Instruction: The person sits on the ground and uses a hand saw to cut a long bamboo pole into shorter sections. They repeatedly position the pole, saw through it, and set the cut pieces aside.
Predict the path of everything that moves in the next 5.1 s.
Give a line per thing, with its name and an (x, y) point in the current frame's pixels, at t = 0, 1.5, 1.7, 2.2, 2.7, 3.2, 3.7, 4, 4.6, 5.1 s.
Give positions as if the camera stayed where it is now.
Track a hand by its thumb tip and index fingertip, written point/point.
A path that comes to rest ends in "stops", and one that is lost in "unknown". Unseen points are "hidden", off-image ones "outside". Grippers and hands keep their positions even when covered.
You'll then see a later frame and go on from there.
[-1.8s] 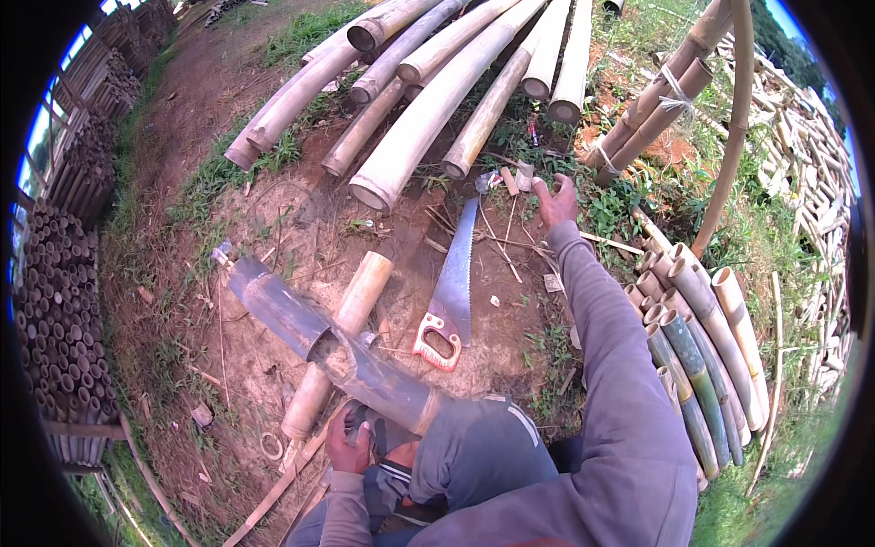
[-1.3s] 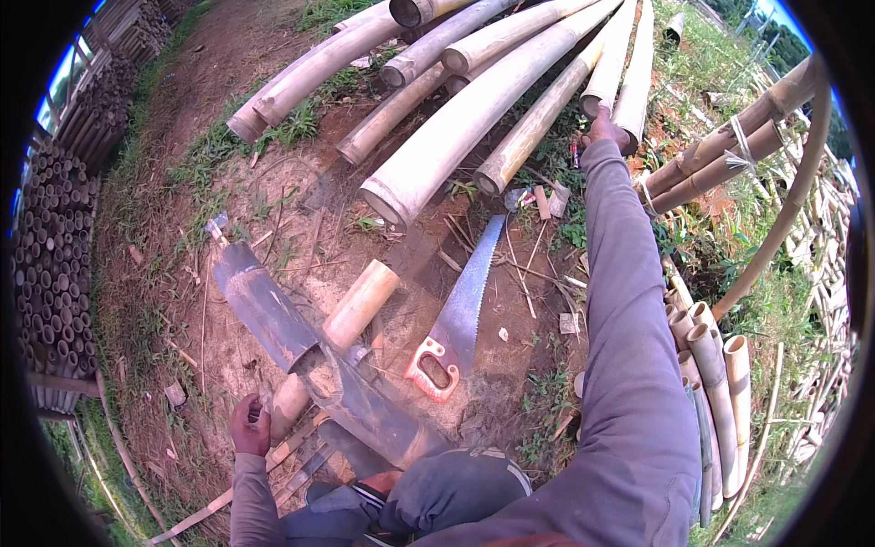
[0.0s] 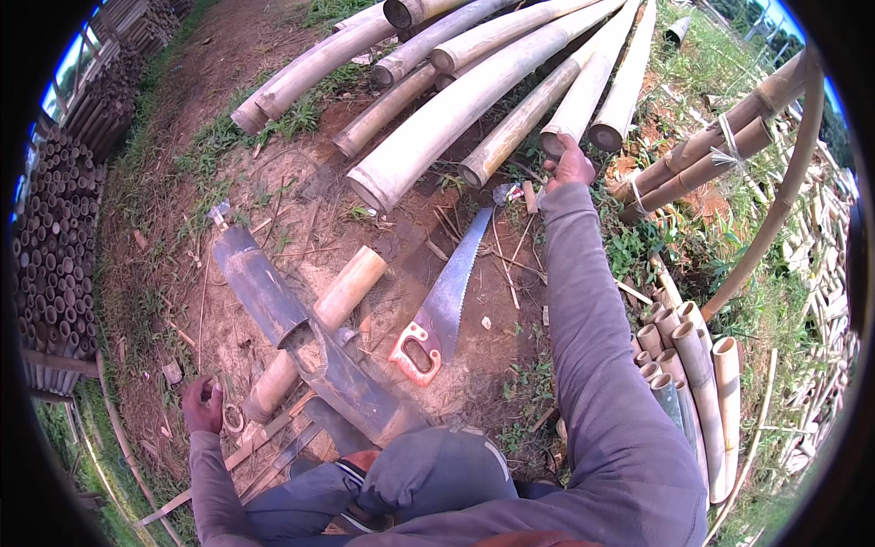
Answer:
long pale bamboo pole: (595, 74) (271, 432) (253, 442) (226, 518) (247, 464) (298, 377) (309, 341) (251, 423) (260, 385) (297, 362)
dark notched bamboo log: (308, 342) (308, 342) (308, 342) (308, 342) (308, 342) (308, 342) (308, 342) (308, 342) (270, 325) (293, 319)
left hand: (215, 388)/(207, 379) (210, 532)/(178, 511) (211, 546)/outside (195, 520)/(200, 511) (198, 527)/(201, 514) (192, 478)/(205, 471) (197, 471)/(197, 492) (247, 433)/(212, 400) (257, 433)/(244, 391) (264, 431)/(243, 402)
right hand: (560, 129)/(561, 142) (406, 220)/(399, 218) (301, 332)/(307, 317) (301, 491)/(263, 466) (354, 360)/(319, 337) (265, 447)/(239, 422) (459, 360)/(475, 326) (454, 406)/(460, 380) (378, 391)/(386, 341) (405, 382)/(412, 355)

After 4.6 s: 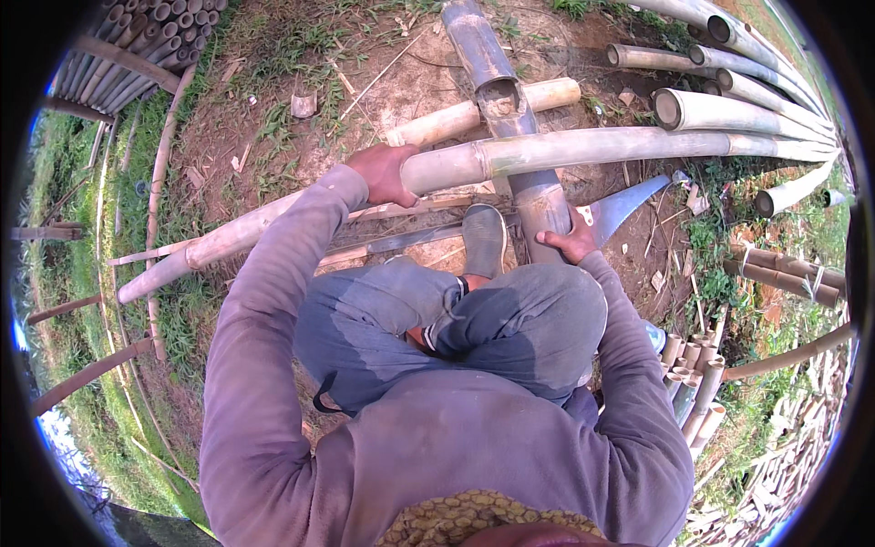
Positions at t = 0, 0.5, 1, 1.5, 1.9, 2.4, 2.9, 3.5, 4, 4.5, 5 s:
long pale bamboo pole: (479, 161) (496, 169) (433, 175) (427, 187) (436, 171) (392, 184) (398, 191) (436, 187) (368, 197) stops
thin bamboo measuring strip: (178, 249) (178, 249) (178, 249) (178, 249) (178, 249) (178, 249) (206, 222) (224, 212) (209, 182) (101, 331) (129, 346)
left hand: (411, 204)/(416, 159) (398, 209)/(397, 169) (394, 207)/(394, 167) (258, 260)/(247, 224) (275, 242)/(252, 206) (327, 178)/(324, 168) (322, 213)/(324, 203) (297, 232)/(296, 223) (286, 188)/(271, 169) (274, 215)/(256, 199) (264, 248)/(247, 235)
right hand: (538, 238)/(556, 206) (547, 247)/(553, 232) (644, 133)/(621, 135) (516, 232)/(524, 218) (556, 291)/(577, 265) (449, 186)/(460, 142) (444, 200)/(453, 155) (429, 206)/(444, 160) (427, 143)/(431, 88) (440, 173)/(423, 150) (394, 212)/(378, 189)

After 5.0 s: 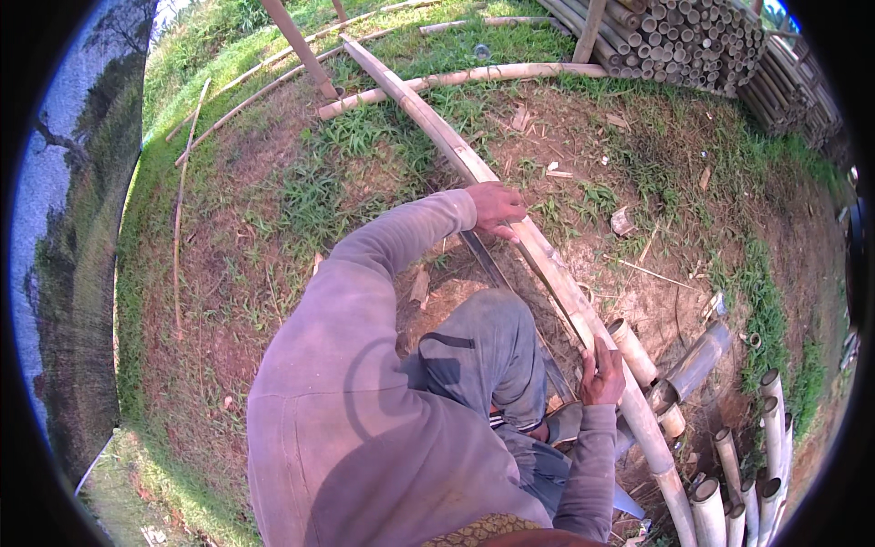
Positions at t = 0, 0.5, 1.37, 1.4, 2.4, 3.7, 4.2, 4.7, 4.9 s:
long pale bamboo pole: (585, 321) (585, 321) (604, 360) (607, 364) (613, 381) (619, 361) (618, 358) (617, 357) (618, 364)
hand saw with orange handle: (625, 502) (625, 502) (625, 502) (625, 502) (600, 526) (530, 461) (529, 458) (528, 460) (514, 473)
thin bamboo measuring strip: (472, 164) (488, 174) (573, 269) (577, 273) (565, 270) (530, 266) (532, 272) stops
left hand: (514, 243)/(516, 218) (532, 258)/(531, 231) (561, 338)/(595, 317) (559, 336)/(593, 316) (560, 326)/(589, 310) (575, 329)/(603, 312) stops
right hand: (585, 355)/(599, 335) (606, 365)/(618, 347) (600, 357)/(613, 346) (602, 359)/(617, 349) (574, 518)/(573, 525) (464, 497)/(476, 499) (464, 496)/(473, 494) (464, 500)/(473, 497) (452, 516)/(461, 515)

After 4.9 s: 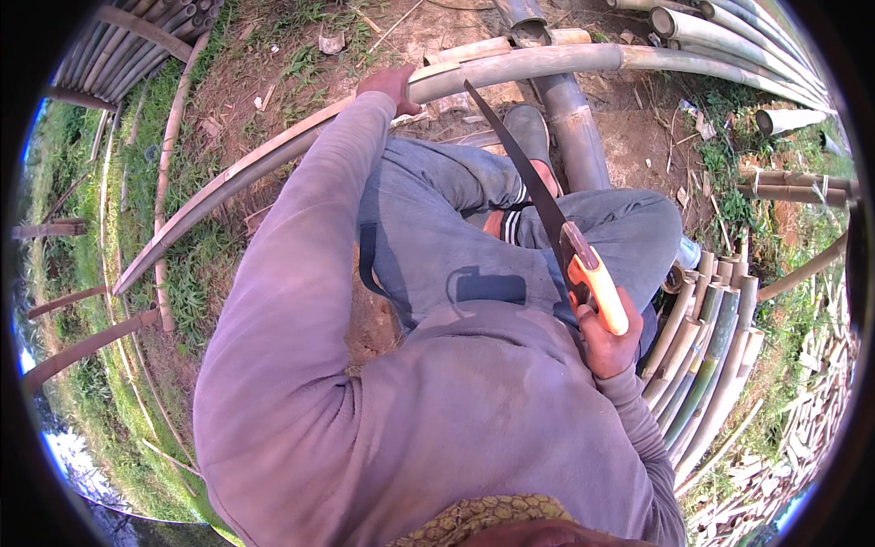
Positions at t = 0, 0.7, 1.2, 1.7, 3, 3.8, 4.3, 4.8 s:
long pale bamboo pole: (472, 74) (465, 67) (471, 58) (450, 65) (498, 77) (506, 81) stops
hand saw with orange handle: (552, 216) (713, 232) (805, 245) (790, 175) (628, 94) (591, 105) (589, 106) (584, 111)
thin bamboo measuring strip: (280, 141) (273, 218) (271, 209) stops
left hand: (416, 111)/(410, 75) (365, 158)/(357, 145) (355, 140)/(346, 132) (360, 126)/(347, 114) (478, 100)/(468, 68) (499, 100)/(486, 73) (500, 100)/(488, 70) (518, 64)/(492, 64)
right hand: (587, 308)/(589, 296) (698, 330)/(704, 324) (780, 348)/(785, 322) (793, 275)/(794, 249) (642, 166)/(645, 158) (605, 161)/(614, 149) (601, 167)/(613, 146) (592, 170)/(606, 148)

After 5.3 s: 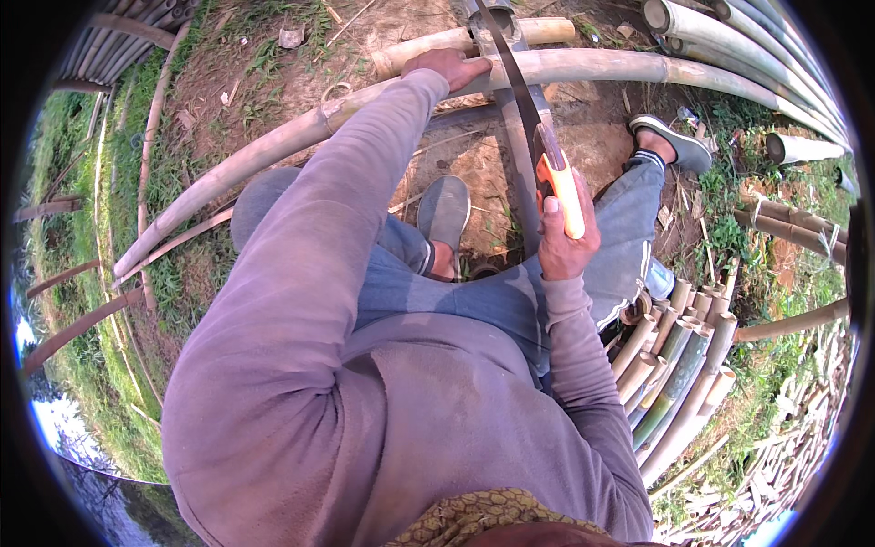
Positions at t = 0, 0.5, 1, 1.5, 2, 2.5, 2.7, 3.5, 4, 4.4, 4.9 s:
long pale bamboo pole: (489, 72) (489, 72) (487, 74) (483, 75) (484, 75) (476, 74) (473, 74) (476, 78) (459, 77) (456, 84) (467, 82)
hand saw with orange handle: (535, 126) (528, 127) (530, 142) (531, 148) (532, 161) (507, 93) (514, 95) (519, 102) (513, 113) (518, 90) (514, 98)
left hand: (488, 65)/(457, 65) (491, 65)/(453, 64) (491, 67)/(453, 68) (493, 70)/(457, 68) (490, 72)/(456, 69) (438, 106)/(440, 65) (442, 109)/(441, 68) (447, 109)/(442, 70) (443, 109)/(436, 69) (457, 113)/(449, 74) (441, 115)/(435, 73)
right hand: (549, 197)/(565, 174) (540, 201)/(559, 175) (546, 210)/(562, 185) (545, 210)/(561, 185) (546, 228)/(565, 201) (524, 158)/(543, 129) (530, 165)/(549, 136) (534, 162)/(548, 142) (533, 185)/(551, 160) (547, 148)/(557, 127) (530, 168)/(548, 142)

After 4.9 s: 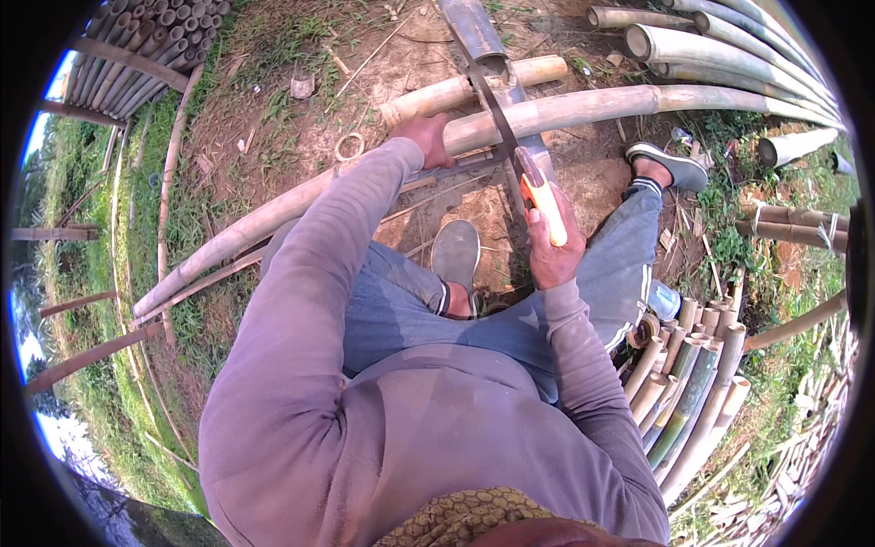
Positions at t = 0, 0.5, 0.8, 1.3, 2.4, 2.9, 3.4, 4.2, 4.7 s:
long pale bamboo pole: (472, 131) (503, 126) (477, 116) (475, 114) (489, 105) (476, 108) (480, 127) (466, 118) (457, 124)
hand saw with orange handle: (514, 148) (520, 159) (507, 138) (553, 133) (600, 172) (600, 172) (600, 172) (613, 166) (612, 207)
dark notched bamboo log: (526, 139) (526, 139) (526, 139) (526, 139) (516, 134) (511, 137) (504, 160) (502, 151) (502, 151)
left hand: (449, 164)/(441, 123) (444, 168)/(437, 126) (437, 147)/(432, 108) (441, 147)/(436, 109) (444, 144)/(439, 116) (441, 144)/(437, 107) (453, 160)/(445, 123) (451, 149)/(446, 116) (435, 156)/(429, 120)
right hand: (532, 213)/(548, 186) (531, 222)/(551, 195) (521, 198)/(545, 168) (577, 204)/(592, 176) (500, 164)/(540, 138) (496, 173)/(535, 140) (512, 178)/(532, 165) (587, 198)/(598, 209) (574, 293)/(589, 283)

